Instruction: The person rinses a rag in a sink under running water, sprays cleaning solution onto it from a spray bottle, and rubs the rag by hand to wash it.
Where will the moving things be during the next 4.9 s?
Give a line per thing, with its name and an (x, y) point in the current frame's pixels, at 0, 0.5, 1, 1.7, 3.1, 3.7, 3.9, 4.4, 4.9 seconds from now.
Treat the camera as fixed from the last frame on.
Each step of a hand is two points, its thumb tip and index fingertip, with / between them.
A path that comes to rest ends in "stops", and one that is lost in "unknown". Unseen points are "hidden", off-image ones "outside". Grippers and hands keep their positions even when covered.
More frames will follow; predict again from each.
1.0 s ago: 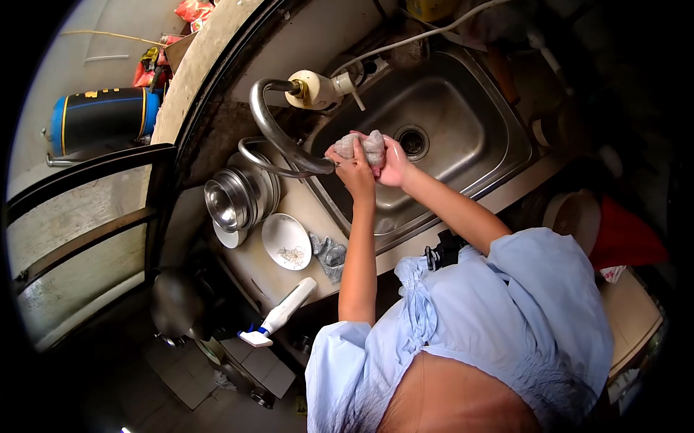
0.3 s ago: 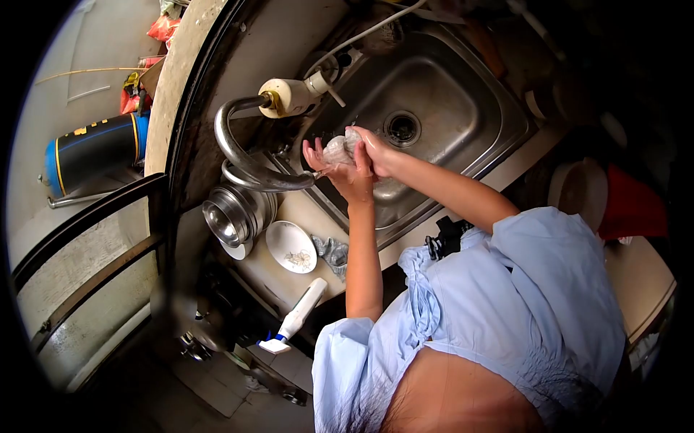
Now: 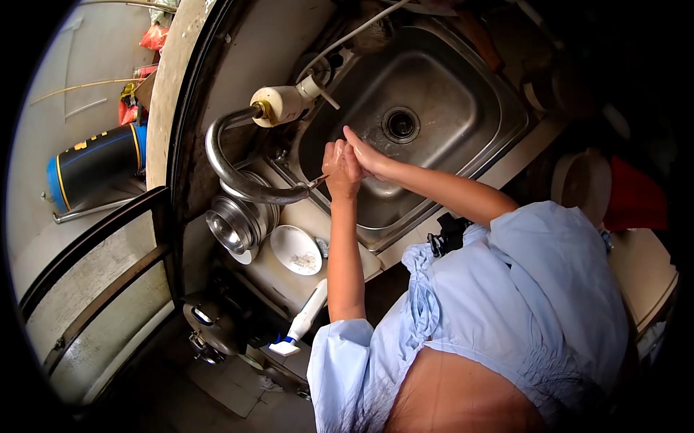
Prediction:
white and pink rag: (349, 158) (344, 181) (351, 142) (349, 146) (369, 210) (363, 250) (362, 255) (363, 253) (363, 218)
white faucet lever: (329, 100) (329, 100) (323, 93) (325, 106) (325, 106) (314, 91) (325, 81) (314, 95) hidden
left hand: (352, 144)/(347, 138) (320, 156)/(341, 161) (321, 136)/(337, 141) (314, 144)/(328, 139) (348, 209)/(363, 190) (346, 252)/(354, 235) (345, 257)/(352, 240) (346, 255)/(352, 240) (357, 220)/(339, 219)
right hand: (347, 125)/(337, 150) (326, 167)/(332, 165) (318, 88)/(328, 92) (361, 116)/(336, 140) (349, 143)/(354, 138) (302, 76)/(314, 96) (316, 67)/(322, 80) (311, 69)/(318, 101) (355, 192)/(349, 208)

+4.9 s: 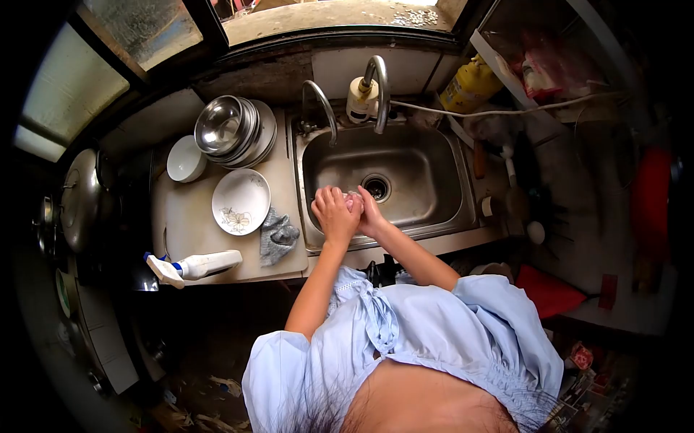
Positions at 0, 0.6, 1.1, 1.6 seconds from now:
white and pink rag: (351, 202) (368, 199) (364, 220) (373, 212)
left hand: (356, 195)/(341, 186) (365, 184)/(363, 189) (361, 193)/(369, 209) (380, 200)/(370, 199)
right hand: (357, 184)/(341, 192) (363, 184)/(363, 193) (361, 191)/(366, 200) (366, 190)/(367, 204)

